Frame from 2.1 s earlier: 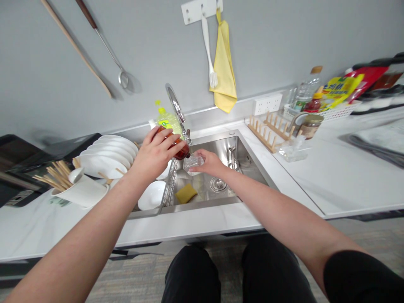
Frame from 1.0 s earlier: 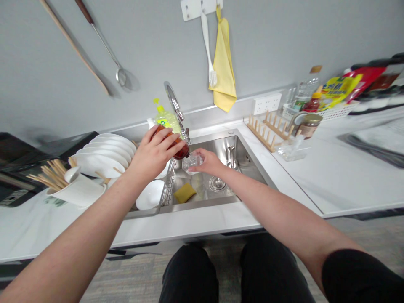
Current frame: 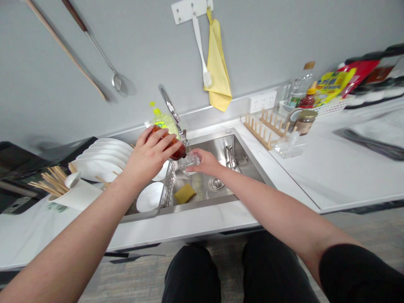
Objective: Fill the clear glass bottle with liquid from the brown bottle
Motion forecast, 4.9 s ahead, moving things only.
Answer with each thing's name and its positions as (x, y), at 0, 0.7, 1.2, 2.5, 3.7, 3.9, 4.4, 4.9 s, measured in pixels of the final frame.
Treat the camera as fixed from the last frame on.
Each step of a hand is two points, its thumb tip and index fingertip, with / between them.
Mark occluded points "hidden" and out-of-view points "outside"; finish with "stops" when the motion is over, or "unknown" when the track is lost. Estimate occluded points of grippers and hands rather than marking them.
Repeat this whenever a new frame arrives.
brown bottle: (169, 145) (148, 187) (139, 226) (134, 228) stops
square clear glass bottle: (190, 162) (190, 162) (188, 162) (256, 295) outside outside outside outside
white pump cap: hidden (90, 222) (90, 222) (76, 230) outside outside outside outside
left hand: (166, 152)/(180, 144) (155, 188)/(145, 180) (144, 232)/(136, 213) (87, 225)/(80, 225) unknown
right hand: (185, 171)/(188, 156) (186, 171)/(189, 157) (184, 168)/(191, 154) outside/(256, 256) outside outside outside outside

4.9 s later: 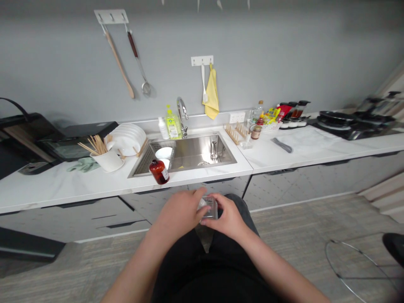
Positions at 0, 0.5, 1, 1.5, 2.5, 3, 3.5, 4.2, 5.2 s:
square clear glass bottle: (209, 209) (207, 211) (205, 212) (205, 214) (212, 209) (237, 165) (251, 151) (253, 148) (250, 149)
white pump cap: (203, 203) (203, 210) (201, 209) (201, 209) (210, 197) (237, 157) (249, 144) stops
left hand: (205, 207)/(208, 194) (200, 214)/(215, 196) (207, 219)/(210, 192) (201, 216)/(212, 194) (214, 206)/(215, 191) (198, 166)/(198, 160) (195, 164)/(193, 159) (195, 164)/(194, 161) (164, 170)/(143, 163)
right hand: (202, 222)/(206, 201) (201, 224)/(205, 203) (201, 228)/(204, 203) (200, 229)/(203, 203) (213, 224)/(210, 198) (232, 167)/(239, 160) (246, 149)/(256, 147) (246, 146)/(259, 144) (206, 166)/(208, 165)

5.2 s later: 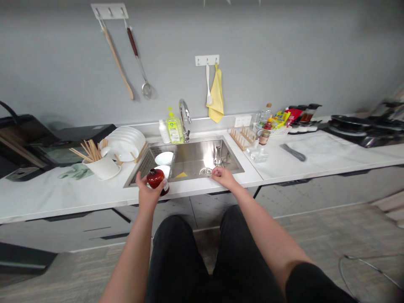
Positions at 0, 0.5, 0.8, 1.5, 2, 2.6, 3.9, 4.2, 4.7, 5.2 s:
brown bottle: (157, 181) (205, 181) (252, 166) (262, 158) (262, 158) (262, 158) (255, 164) stops
square clear glass bottle: (259, 156) (259, 156) (259, 156) (259, 156) (259, 156) (259, 156) hidden hidden (264, 154) (295, 178)
white pump cap: (262, 150) (262, 150) hidden hidden hidden hidden hidden hidden hidden (298, 172)
left hand: (163, 180)/(139, 172) (212, 189)/(201, 175) (191, 180)/(189, 173) (179, 175)/(174, 171) stops
right hand: (210, 175)/(212, 175) (203, 197)/(204, 175) (245, 173)/(255, 161) (241, 171)/(244, 163) (209, 174)/(211, 174) (250, 168)/(253, 168) (253, 167)/(264, 160) (268, 156)/(271, 156) (256, 156)/(267, 147) (286, 186)/(301, 178)

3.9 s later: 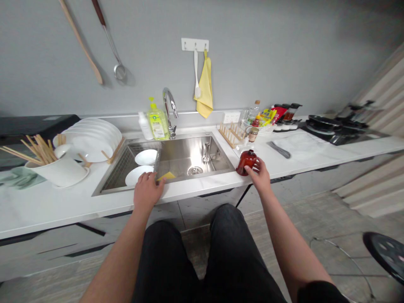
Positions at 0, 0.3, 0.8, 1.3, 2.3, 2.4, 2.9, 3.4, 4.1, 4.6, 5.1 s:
square clear glass bottle: hidden hidden (254, 152) (285, 176) (198, 237) (199, 237) (201, 237) (200, 241) (200, 242) stops
white pump cap: hidden hidden hidden (291, 172) (210, 255) (211, 256) (206, 268) (200, 293) (203, 292) (204, 299) outside
left hand: (163, 178)/(157, 174) (163, 178)/(157, 174) (163, 177)/(156, 174) (161, 178)/(157, 173) (210, 258)/(190, 228) (211, 258)/(191, 228) (214, 263)/(193, 231) (213, 268)/(192, 234) (214, 270)/(193, 235) stops
right hand: (245, 167)/(255, 158) (259, 155)/(261, 155) (247, 154)/(257, 145) (279, 186)/(291, 177) (202, 249)/(212, 244) (203, 247)/(214, 246) (205, 255)/(207, 247) (207, 265)/(200, 265) (205, 266)/(198, 257) (207, 267)/(197, 262) (206, 269)/(204, 275)

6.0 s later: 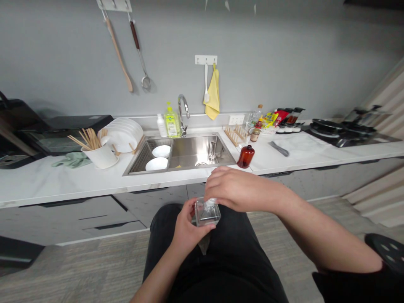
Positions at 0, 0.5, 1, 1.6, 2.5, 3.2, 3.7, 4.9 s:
square clear glass bottle: (206, 212) (207, 212) (206, 212) (207, 212) (201, 202) (190, 201) (140, 205) (141, 197)
white pump cap: (210, 202) (212, 197) (212, 196) (236, 188) (276, 153) (224, 153) (128, 169) (114, 174)
left hand: (214, 224)/(200, 201) (214, 225)/(200, 201) (214, 225)/(199, 200) (214, 224)/(199, 200) (207, 213)/(193, 194) (198, 213)/(184, 193) (148, 211)/(132, 198) (150, 202)/(133, 194)
right hand: (211, 204)/(211, 207) (213, 199)/(211, 197) (214, 195)/(210, 195) (244, 191)/(240, 183) (275, 159)/(281, 159) (226, 160)/(231, 158) (132, 171)/(132, 169) (204, 184)/(204, 181)

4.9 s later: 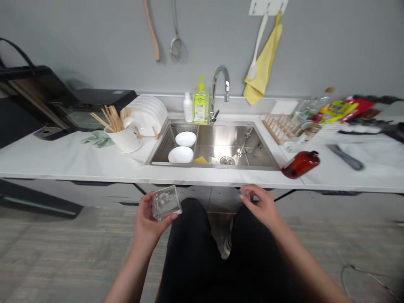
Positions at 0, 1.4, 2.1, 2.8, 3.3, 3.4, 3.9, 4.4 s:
brown bottle: (300, 164) (269, 137) (235, 133) (232, 135) stops
square clear glass bottle: (166, 203) (217, 153) (217, 125) stops
left hand: (177, 212)/(157, 196) (225, 165)/(213, 146) (220, 132)/(217, 120) (221, 134)/(216, 124) stops
right hand: (242, 196)/(242, 192) (260, 148)/(262, 134) (232, 141)/(231, 130) (231, 144)/(228, 132) stops

